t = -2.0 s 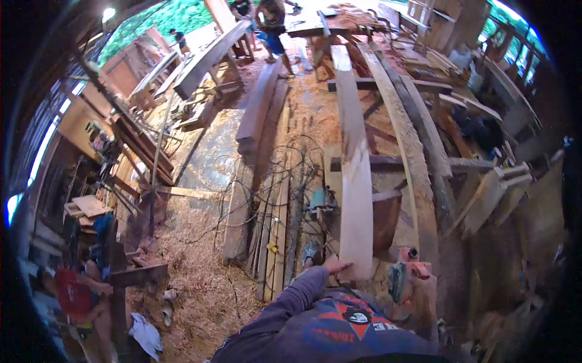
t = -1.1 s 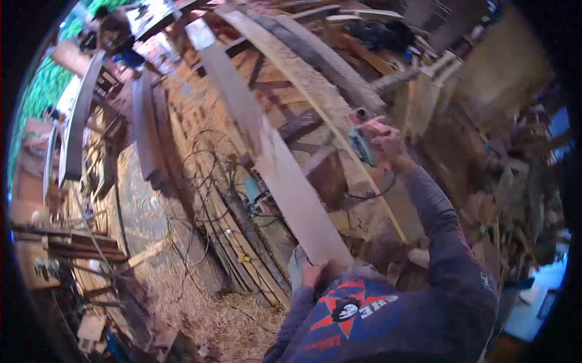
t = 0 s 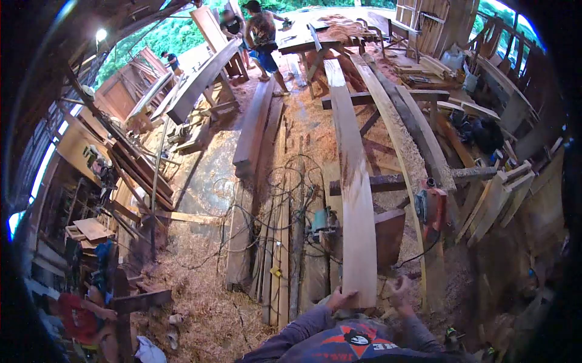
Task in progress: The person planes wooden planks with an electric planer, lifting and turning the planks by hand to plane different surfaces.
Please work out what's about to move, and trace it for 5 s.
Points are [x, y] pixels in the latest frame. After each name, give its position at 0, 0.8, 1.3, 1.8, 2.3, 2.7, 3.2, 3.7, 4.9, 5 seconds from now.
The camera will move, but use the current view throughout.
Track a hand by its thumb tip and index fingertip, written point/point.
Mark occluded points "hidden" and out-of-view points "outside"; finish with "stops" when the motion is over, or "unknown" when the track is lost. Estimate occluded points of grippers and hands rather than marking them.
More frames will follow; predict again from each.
long pale wooden plank: [355, 172] [353, 169] [353, 172] [355, 177] [364, 188] [369, 183] [330, 148] stops
left hand: [356, 291]/[349, 286] [356, 289]/[344, 277] [354, 290]/[343, 275] [352, 290]/[353, 290] [351, 288]/[357, 286] [343, 263]/[373, 259] [312, 207]/[344, 197] [301, 195]/[345, 186] [280, 200]/[311, 179] [283, 194]/[331, 184]
right hand: [391, 282]/[400, 274] [366, 282]/[364, 278] [366, 283]/[364, 280] [370, 285]/[369, 273] [390, 292]/[383, 279] [435, 242]/[409, 238] [440, 226]/[416, 231] [443, 221]/[417, 225] [432, 221]/[407, 213] [432, 220]/[410, 218]

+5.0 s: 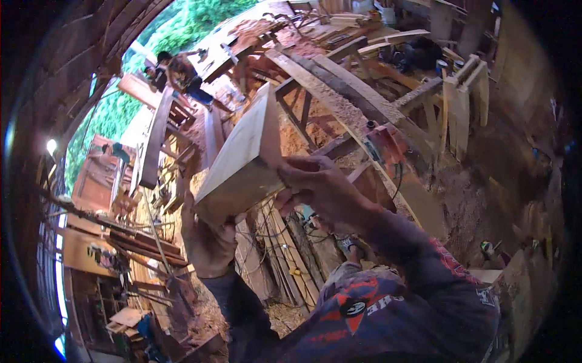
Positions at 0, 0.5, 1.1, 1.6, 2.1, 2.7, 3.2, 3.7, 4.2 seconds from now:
orange electric planer: [386, 144] [386, 144] [386, 144] [386, 144] [386, 144] [382, 149] [408, 253] [343, 215] [334, 195]
long pale wooden plank: [247, 147] [259, 131] [253, 137] [254, 143] [305, 164] [308, 161] [283, 107] stops
black power cord: [396, 192] [396, 192] [396, 192] [396, 192] [396, 192] [396, 192] [384, 292] [370, 273] [268, 269]
left hand: [184, 201]/[212, 180] [175, 196]/[203, 174] [180, 196]/[203, 175] [199, 204]/[221, 186] [341, 246]/[351, 249] [350, 248]/[352, 249] [361, 282]/[365, 278] [334, 283]/[335, 281] [232, 285]/[231, 285]
right hand: [282, 165]/[271, 173] [285, 146]/[272, 166] [283, 154]/[273, 169] [302, 167]/[286, 167] [391, 161]/[405, 147] [376, 147]/[379, 139] [409, 255]/[409, 244] [331, 225]/[332, 218] [321, 193]/[322, 194]

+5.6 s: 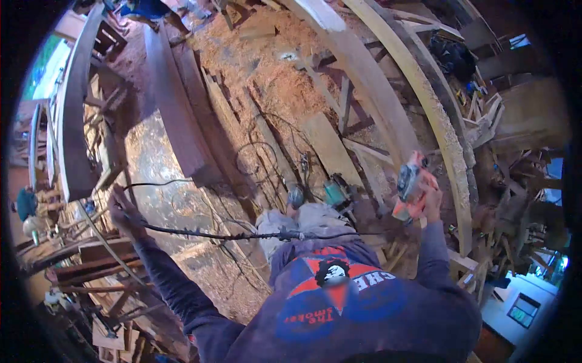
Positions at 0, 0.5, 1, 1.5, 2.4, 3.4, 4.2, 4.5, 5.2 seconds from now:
orange electric planer: [414, 185] [377, 85] [368, 80] [327, 9] outside outside outside outside outside
black power cord: [259, 236] [260, 170] [260, 86] [260, 62] [259, 51] [266, 54] [256, 45] [252, 46] [267, 53]
left hand: [117, 188]/[120, 188] [190, 187]/[188, 191] [181, 118]/[182, 126] [192, 101]/[192, 111] [212, 109]/[212, 121] [209, 87]/[208, 97] [210, 110]/[211, 122] [212, 118]/[215, 129] [208, 84]/[206, 94]
right hand: [423, 184]/[424, 178] [388, 97]/[388, 91] [384, 90]/[386, 89] [340, 25]/[342, 25] outside [318, 0]/[321, 2] outside outside [323, 8]/[326, 9]

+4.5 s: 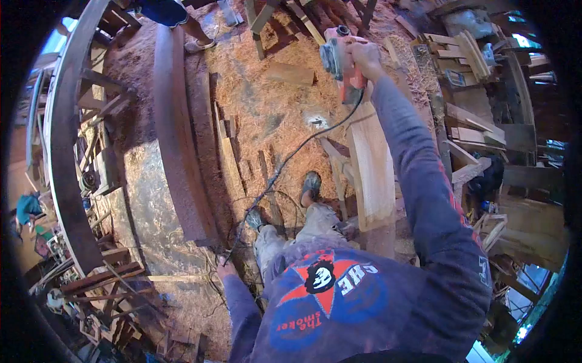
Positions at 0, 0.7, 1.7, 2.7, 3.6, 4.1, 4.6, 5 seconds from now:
orange electric planer: [345, 57] [376, 205] [346, 63] [377, 136] [393, 153] [394, 169] [376, 82] [378, 81]
black power cord: [276, 177] [289, 210] [279, 174] [293, 173] [271, 200] [283, 168] [293, 178] [272, 155]
left hand: [222, 257]/[224, 263] [217, 213]/[216, 219] [218, 250]/[219, 253] [225, 206]/[224, 214] [222, 235]/[222, 242] [228, 191]/[225, 199] [218, 222]/[217, 228] [212, 230]/[212, 236]
right hand: [349, 47]/[348, 46] [379, 219]/[383, 211] [348, 53]/[347, 53] [380, 139]/[383, 131] [396, 147]/[396, 137] [397, 178]/[399, 177] [377, 69]/[382, 71] [382, 67]/[378, 71]

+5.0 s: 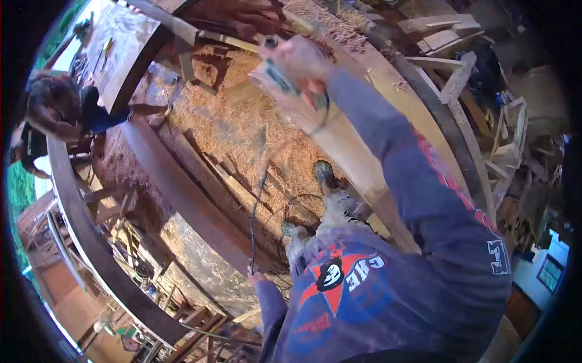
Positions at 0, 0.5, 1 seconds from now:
orange electric planer: [286, 68] [372, 154] [290, 66]
black power cord: [264, 177] [285, 190] [300, 186]
left hand: [247, 265]/[252, 269] [242, 224]/[244, 231] [244, 242]/[246, 247]
right hand: [276, 55]/[281, 58] [382, 171]/[385, 161] [286, 59]/[289, 56]

